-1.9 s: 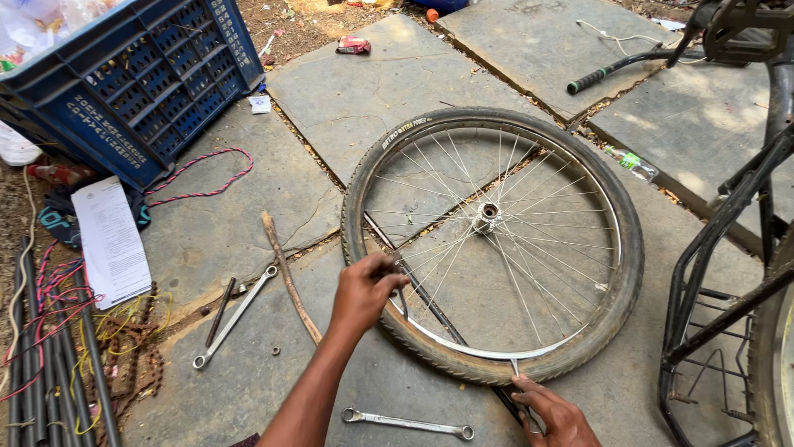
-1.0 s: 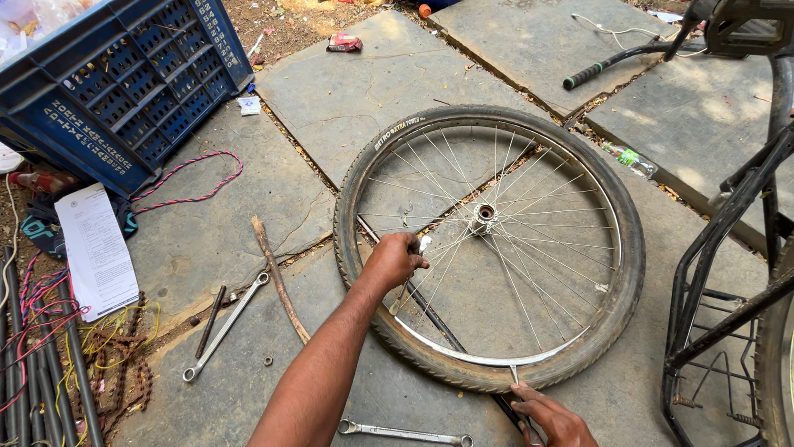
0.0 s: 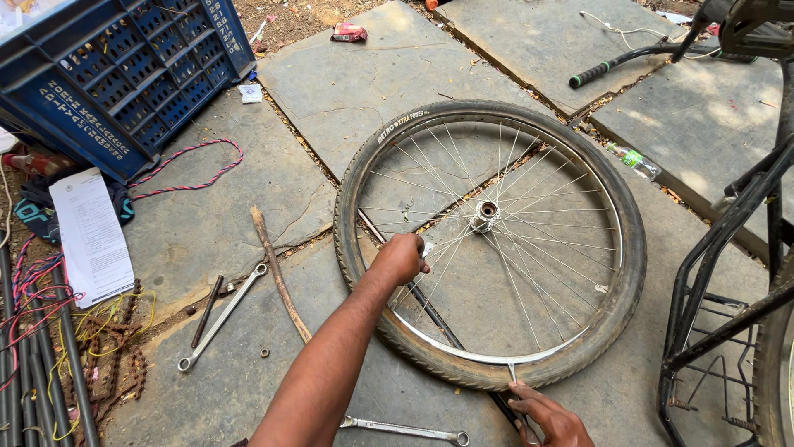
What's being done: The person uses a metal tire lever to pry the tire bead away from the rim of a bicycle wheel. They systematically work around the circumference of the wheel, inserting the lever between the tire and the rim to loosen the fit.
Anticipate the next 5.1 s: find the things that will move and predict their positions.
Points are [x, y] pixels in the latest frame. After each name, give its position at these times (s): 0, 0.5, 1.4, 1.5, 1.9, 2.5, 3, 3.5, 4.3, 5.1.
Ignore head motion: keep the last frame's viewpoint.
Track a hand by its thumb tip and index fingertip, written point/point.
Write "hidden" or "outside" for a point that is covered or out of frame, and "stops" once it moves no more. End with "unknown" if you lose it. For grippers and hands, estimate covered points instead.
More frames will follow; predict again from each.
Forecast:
flat metal tire lever: [519, 395] [518, 396] [517, 395] [515, 394] [515, 396] [531, 381] [534, 380] [523, 390] [555, 326] [527, 327]
metal tire lever with bent end: [413, 272] [387, 295] [378, 338] [378, 337] [379, 333] [382, 331] [383, 327] [380, 323] [364, 295] [364, 294]
left hand: [428, 269]/[417, 257] [394, 299]/[387, 299] [365, 359]/[367, 341] [366, 360]/[364, 338] [370, 361]/[370, 351] [401, 357]/[403, 328] [408, 358]/[409, 338] [423, 374]/[401, 345] [389, 342]/[381, 316] [382, 328]/[379, 303]
right hand: [523, 424]/[512, 402] [521, 422]/[511, 401] [520, 429]/[509, 404] [527, 431]/[509, 402] [520, 423]/[507, 399] [529, 389]/[523, 374] [534, 384]/[525, 375] [519, 393]/[514, 382] [556, 318]/[553, 321] [516, 317]/[525, 327]

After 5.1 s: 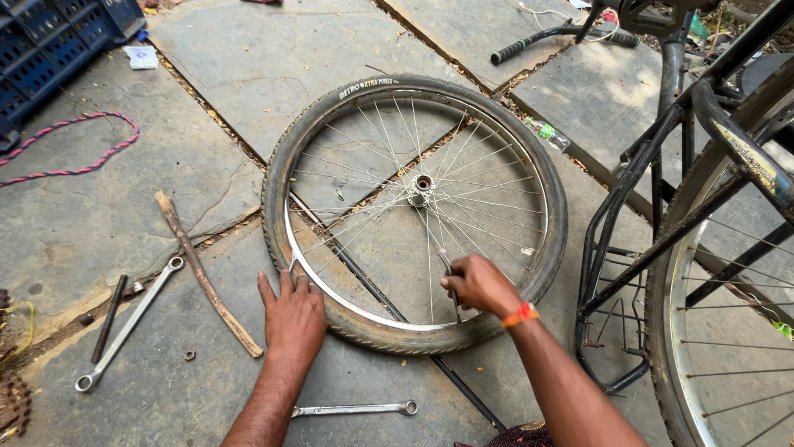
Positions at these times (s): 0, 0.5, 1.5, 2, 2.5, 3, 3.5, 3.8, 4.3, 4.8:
flat metal tire lever: [452, 288] [453, 352] [449, 352] [451, 351] [446, 346] [406, 358] [461, 323] [457, 294] [449, 288] [430, 288]
metal tire lever with bent end: [290, 271] [288, 276] [257, 212] stops
left hand: [312, 305]/[307, 280] [336, 331]/[307, 278] [361, 344]/[373, 327] [396, 361]/[403, 328] [393, 348]/[402, 326] [374, 361]/[385, 332] [390, 364]/[390, 331] [386, 356]/[396, 327] [381, 359]/[396, 329] [381, 362]/[396, 328]
right hand: [442, 280]/[450, 289] [456, 378]/[451, 361] [446, 392]/[441, 363] [444, 388]/[439, 361] [441, 376]/[437, 358] [412, 390]/[409, 375] [482, 329]/[473, 325] [466, 284]/[462, 274] [458, 270]/[454, 255] [427, 267]/[429, 271]

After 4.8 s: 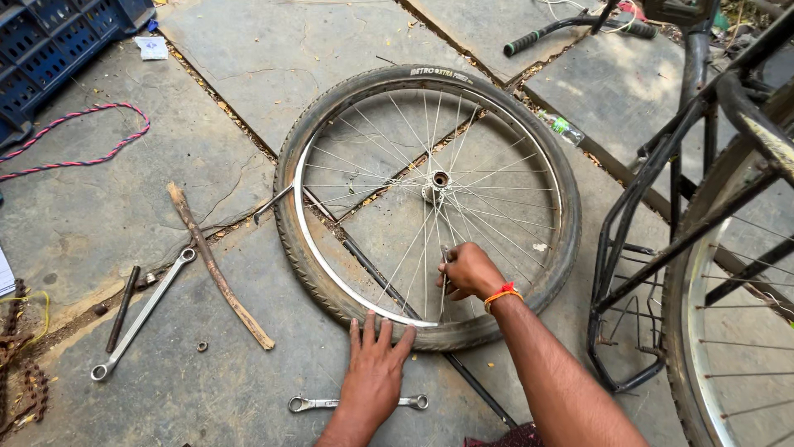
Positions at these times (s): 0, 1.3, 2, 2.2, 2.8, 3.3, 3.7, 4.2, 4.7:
flat metal tire lever: [443, 284] [439, 358] [460, 319] [473, 313] [447, 292] [441, 306] [432, 358] [429, 357] [458, 338]
left hand: [395, 358]/[409, 324] [353, 334]/[376, 324] [382, 337]/[393, 320] [386, 352]/[393, 326] [390, 352]/[393, 326] [398, 367]/[395, 328] [388, 361]/[394, 324] [411, 354]/[409, 320] [391, 344]/[401, 323]
right hand: [440, 264]/[442, 268] [448, 371]/[444, 362] [486, 322]/[482, 318] [492, 312]/[494, 296] [455, 267]/[455, 257] [442, 293]/[441, 280] [443, 394]/[433, 378] [437, 387]/[428, 361] [475, 337]/[473, 334]

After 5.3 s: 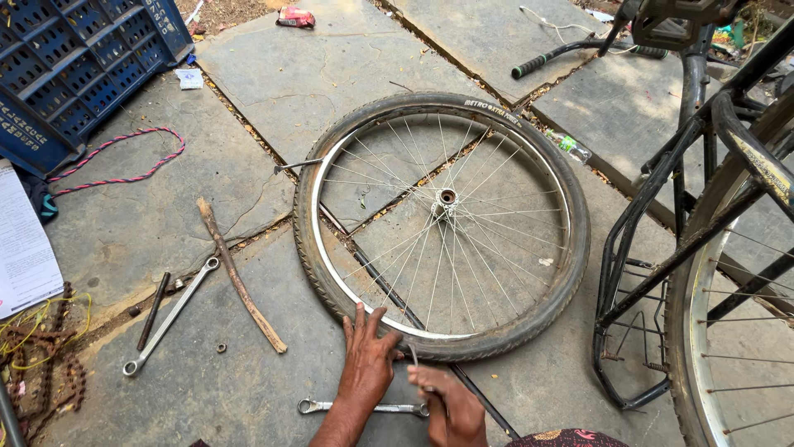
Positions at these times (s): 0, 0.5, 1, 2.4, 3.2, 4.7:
flat metal tire lever: [417, 370] [469, 312] [449, 296] [426, 363] [448, 363] [454, 298]
left hand: [395, 353]/[401, 338] [396, 354]/[402, 339] [370, 336]/[378, 318] [405, 374]/[416, 327] [388, 348]/[399, 333] [391, 343]/[398, 336]
right hand: [425, 386]/[423, 378] [488, 289]/[481, 291] [460, 263]/[455, 268] [427, 396]/[421, 382] [451, 366]/[449, 371] [458, 267]/[457, 268]

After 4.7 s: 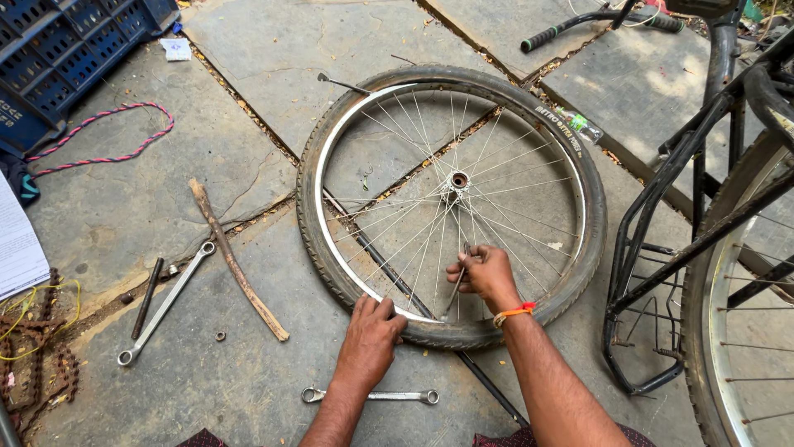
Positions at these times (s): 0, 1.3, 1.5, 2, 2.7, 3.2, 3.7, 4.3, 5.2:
flat metal tire lever: [457, 284] [438, 357] [435, 353] [471, 341] [488, 296] [452, 283] [447, 295] [435, 355] [450, 366]
left hand: [393, 333]/[400, 325] [385, 335]/[399, 321] [410, 353]/[426, 321] [387, 339]/[413, 328] [373, 325]/[391, 313] [371, 320]/[391, 311] [369, 323]/[388, 313] [374, 344]/[403, 311] [381, 340]/[405, 324]
right hand: [462, 253]/[460, 254] [440, 398]/[427, 360] [438, 394]/[423, 362] [493, 336]/[487, 335] [506, 274]/[500, 276] [455, 251]/[455, 256] [446, 266]/[448, 266] [436, 400]/[420, 365] [466, 392]/[468, 394]

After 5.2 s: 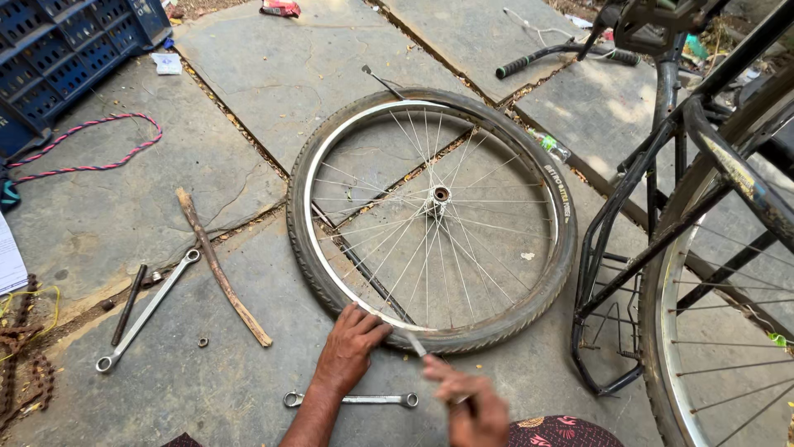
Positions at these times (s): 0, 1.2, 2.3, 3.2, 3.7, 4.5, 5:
flat metal tire lever: [428, 360] [429, 291] [413, 357] [454, 336] [435, 359] [444, 289] [436, 300]
left hand: [364, 341]/[387, 325] [345, 319]/[362, 309] [380, 351]/[379, 320] [384, 346]/[399, 328] [386, 345]/[401, 328] [358, 329]/[378, 316] [362, 329]/[381, 317]
right hand: [444, 384]/[445, 386] [425, 266]/[428, 273] [419, 398]/[404, 369] [471, 332]/[463, 335] [426, 363]/[429, 355] [441, 262]/[443, 269] [431, 290]/[433, 289]

